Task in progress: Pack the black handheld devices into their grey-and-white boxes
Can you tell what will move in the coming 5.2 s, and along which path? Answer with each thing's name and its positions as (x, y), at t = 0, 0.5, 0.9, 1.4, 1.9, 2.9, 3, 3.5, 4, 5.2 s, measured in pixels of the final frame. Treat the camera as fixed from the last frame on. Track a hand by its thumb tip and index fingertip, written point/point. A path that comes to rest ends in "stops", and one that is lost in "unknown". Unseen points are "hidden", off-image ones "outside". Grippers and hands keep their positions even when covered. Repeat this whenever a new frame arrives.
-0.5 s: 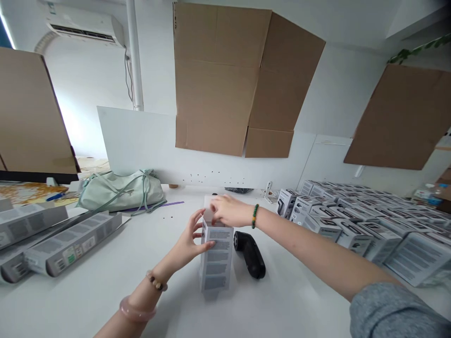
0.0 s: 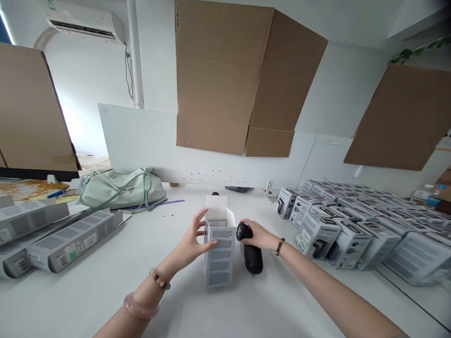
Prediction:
grey-and-white box: (220, 250) (222, 250) (222, 248) (223, 250) (223, 252) (338, 257) stops
black handheld device: (236, 229) (221, 206) (223, 230) (223, 236) hidden hidden hidden hidden hidden hidden
black handheld device: (215, 193) (215, 193) (215, 193) (215, 193) (215, 193) (215, 193) (215, 193) (215, 193) (215, 193) (201, 208)
grey-and-white box: (76, 240) (76, 240) (76, 240) (76, 240) (76, 240) (104, 232) (117, 230) (221, 230) (202, 242) (204, 244)
left hand: (215, 239)/(208, 209) (217, 243)/(209, 211) (219, 248)/(216, 218) (218, 240)/(210, 225) (219, 241)/(217, 232) (113, 230)/(96, 229) (125, 230)/(109, 229) (222, 243)/(211, 216) (205, 230)/(191, 208) (206, 235)/(191, 212)

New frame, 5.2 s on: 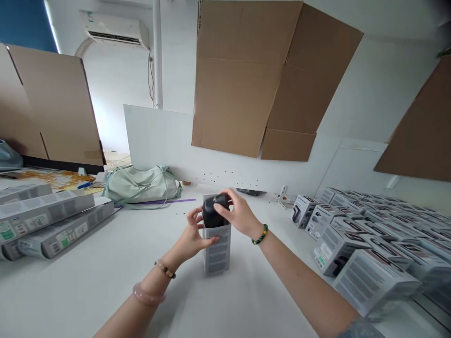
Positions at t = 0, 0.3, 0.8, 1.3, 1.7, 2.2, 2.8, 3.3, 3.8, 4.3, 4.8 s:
black handheld device: (215, 210) (221, 224) (222, 225) hidden hidden hidden hidden hidden hidden hidden hidden
grey-and-white box: (217, 248) (218, 248) (219, 247) (216, 248) (217, 250) (237, 243) (308, 229) (308, 236) stops
black handheld device: hidden hidden (232, 205) (232, 205) (232, 205) (232, 205) (232, 205) (232, 205) (232, 205) (238, 201) (220, 214)
grey-and-white box: (42, 215) (42, 215) (42, 215) (42, 215) (42, 215) (42, 215) (21, 211) (203, 197) (232, 229) (221, 229) (227, 239)
left hand: (217, 237)/(204, 212) (218, 238)/(216, 216) (219, 240)/(215, 229) (204, 223)/(200, 199) (202, 222)/(216, 219) (157, 202)/(160, 197) (70, 197)/(58, 191) (202, 209)/(190, 191) (220, 223)/(210, 203) (220, 224)/(209, 204) (222, 233)/(210, 210)
right hand: (215, 205)/(217, 199) (219, 219)/(221, 221) (232, 208)/(219, 204) (215, 229)/(212, 214) (219, 230)/(213, 230) (241, 230)/(236, 228) (281, 233)/(277, 230) (209, 212)/(224, 187) (232, 196)/(232, 189) (238, 191)/(239, 189) (217, 210)/(220, 206)

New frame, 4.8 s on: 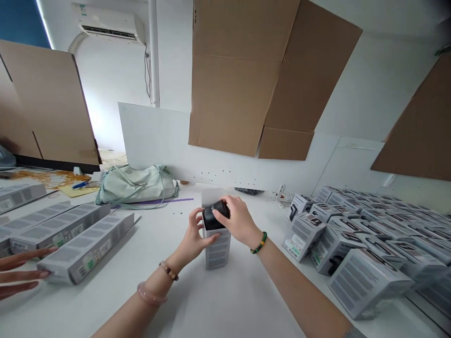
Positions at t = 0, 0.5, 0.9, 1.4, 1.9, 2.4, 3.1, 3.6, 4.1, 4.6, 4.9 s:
black handheld device: (215, 215) (219, 222) (223, 226) hidden hidden hidden hidden hidden hidden hidden hidden
grey-and-white box: (217, 246) (217, 246) (219, 245) (217, 246) (218, 246) (218, 246) (290, 258) (334, 266) stops
grey-and-white box: (90, 247) (90, 247) (90, 247) (90, 247) (90, 247) (90, 247) (90, 247) (161, 230) (235, 237) stops
left hand: (218, 234)/(206, 210) (218, 234)/(213, 209) (221, 234)/(220, 225) (219, 233)/(214, 221) (219, 234)/(215, 223) (220, 236)/(217, 225) (176, 204)/(174, 196) (172, 222)/(172, 210) (224, 237)/(207, 212) (221, 234)/(220, 227) (221, 234)/(218, 216)
right hand: (213, 211)/(216, 206) (216, 222)/(215, 216) (231, 215)/(217, 216) (221, 233)/(216, 227) (216, 234)/(210, 223) (222, 230)/(211, 228) (288, 244)/(283, 233) (309, 247)/(302, 239) (222, 227)/(230, 198) (222, 241)/(218, 224) (228, 237)/(228, 217)

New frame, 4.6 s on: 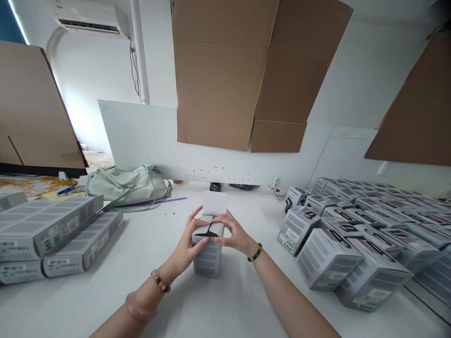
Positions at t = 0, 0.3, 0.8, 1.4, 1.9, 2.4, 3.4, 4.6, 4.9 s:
grey-and-white box: (209, 247) (208, 246) (199, 250) (206, 252) (208, 249) (208, 248) (208, 247) (294, 244) (294, 244)
black handheld device: (216, 187) (216, 187) (215, 200) (230, 180) (198, 236) hidden hidden hidden hidden
grey-and-white box: (49, 226) (49, 226) (49, 226) (49, 226) (49, 226) (49, 226) (49, 226) (90, 207) (190, 205)
left hand: (209, 235)/(209, 227) (210, 235)/(207, 215) (193, 213)/(188, 213) (204, 224)/(193, 209) (211, 236)/(198, 214) (209, 235)/(203, 220) (204, 234)/(209, 226) (123, 205)/(99, 197) (197, 219)/(176, 199)
right hand: (211, 242)/(208, 224) (216, 238)/(217, 217) (214, 201)/(216, 196) (254, 176)/(249, 165) (203, 226)/(211, 229) (210, 226)/(206, 216) (209, 243)/(202, 234) (233, 239)/(225, 238) (197, 233)/(215, 195)

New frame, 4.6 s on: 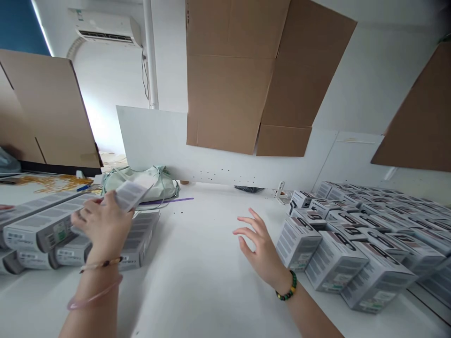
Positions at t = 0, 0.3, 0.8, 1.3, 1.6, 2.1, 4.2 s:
grey-and-white box: (121, 200) (207, 201) (226, 237) (229, 238) (229, 238) (225, 253) (219, 237)
left hand: (140, 202)/(120, 194) (206, 217)/(188, 197) (214, 224)/(207, 207) stops
right hand: (241, 236)/(234, 235) (209, 228)/(225, 194) (218, 243)/(221, 211) (219, 243)/(213, 225) (219, 243)/(213, 224) (223, 250)/(204, 245) (225, 222)/(216, 218)

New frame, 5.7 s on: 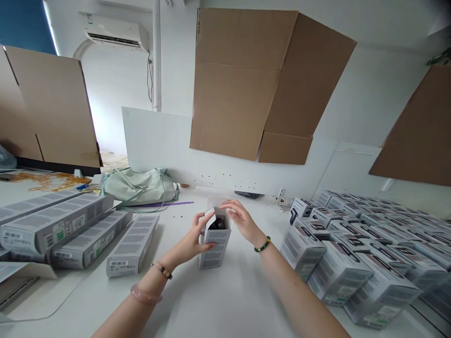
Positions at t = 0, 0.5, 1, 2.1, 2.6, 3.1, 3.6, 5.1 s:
grey-and-white box: (214, 243) (213, 246) (214, 247) (302, 213) stops
grey-and-white box: (134, 244) (134, 244) (134, 244) (159, 236) (216, 242) (227, 266) (235, 279) (227, 255)
left hand: (213, 244)/(214, 213) (215, 232)/(210, 216) (217, 234)/(218, 224) (173, 219)/(166, 207) (208, 220)/(197, 204) (222, 239)/(212, 205) (226, 243)/(219, 210) (217, 231)/(211, 214)
right hand: (225, 210)/(217, 209) (216, 230)/(213, 222) (219, 230)/(214, 228) (239, 219)/(237, 214) (214, 221)/(219, 203) (232, 208)/(229, 199) (234, 212)/(226, 211) (231, 216)/(231, 198)

